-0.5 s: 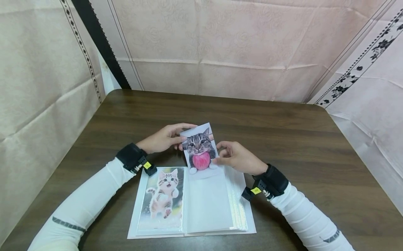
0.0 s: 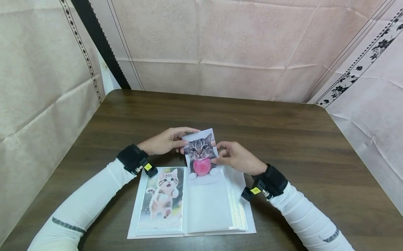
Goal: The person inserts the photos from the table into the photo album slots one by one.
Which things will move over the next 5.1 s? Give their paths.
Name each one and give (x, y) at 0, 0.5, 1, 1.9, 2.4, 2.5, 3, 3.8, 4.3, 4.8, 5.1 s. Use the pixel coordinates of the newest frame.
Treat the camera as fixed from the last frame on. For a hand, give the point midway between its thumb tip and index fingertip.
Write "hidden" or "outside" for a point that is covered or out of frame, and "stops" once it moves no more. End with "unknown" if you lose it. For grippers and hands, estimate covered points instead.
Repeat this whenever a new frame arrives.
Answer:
photo of tabby cat with pink heart: (201, 155) (203, 161) (203, 165) (204, 173) (205, 179) (205, 180) (206, 186) (206, 194) (210, 189) (218, 178) (219, 177)
white photo album: (189, 202) (189, 202) (189, 202) (189, 202) (189, 202) (189, 202) (189, 202) (189, 202) (191, 196) (197, 184) (198, 183)
left hand: (192, 138) (194, 142) (195, 145) (196, 152) (198, 156) (198, 157) (199, 162) (197, 166) (177, 162) (171, 154) (170, 152)
right hand: (212, 157) (212, 158) (213, 158) (212, 156) (211, 156) (211, 157) (212, 160) (212, 162) (215, 158) (222, 149) (223, 150)

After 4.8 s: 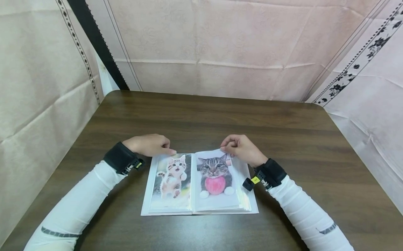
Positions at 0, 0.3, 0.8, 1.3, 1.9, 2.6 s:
white photo album: (196, 183) (197, 183) (200, 181) (214, 181) (218, 179) (225, 180)
left hand: (170, 155) (169, 152) (174, 142) (189, 141) (210, 148) (204, 153)

